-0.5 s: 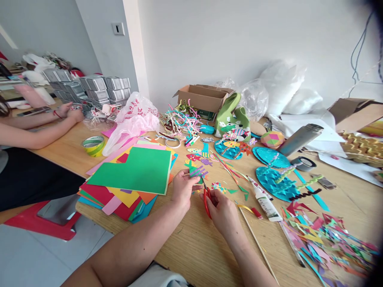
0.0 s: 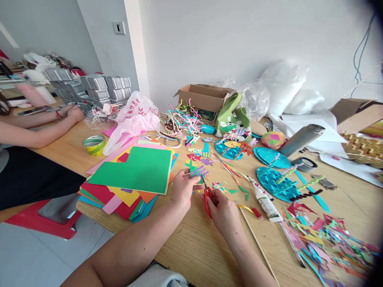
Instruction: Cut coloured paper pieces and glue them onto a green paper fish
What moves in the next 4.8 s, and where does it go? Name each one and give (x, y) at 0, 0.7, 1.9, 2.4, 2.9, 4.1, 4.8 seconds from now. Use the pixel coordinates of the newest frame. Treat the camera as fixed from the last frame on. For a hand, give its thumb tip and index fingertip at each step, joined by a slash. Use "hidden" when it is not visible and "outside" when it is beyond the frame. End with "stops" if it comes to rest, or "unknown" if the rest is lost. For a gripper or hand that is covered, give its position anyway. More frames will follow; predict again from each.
red-handled scissors: (207, 196) (207, 197) (207, 196) (207, 196) (208, 197) (198, 220) (198, 220)
green paper fish with purple strips: (196, 171) (197, 171) (196, 172) (196, 171) (193, 167) (202, 176) (211, 189)
left hand: (202, 176)/(196, 170) (202, 177)/(196, 171) (203, 178)/(197, 172) (203, 178)/(196, 171) (200, 174)/(192, 165) (204, 184)/(204, 174) (211, 200)/(212, 185)
right hand: (205, 195)/(208, 202) (204, 194)/(207, 201) (204, 194)/(206, 201) (205, 195)/(208, 202) (208, 196)/(209, 201) (215, 190)/(214, 197) (215, 199)/(213, 202)

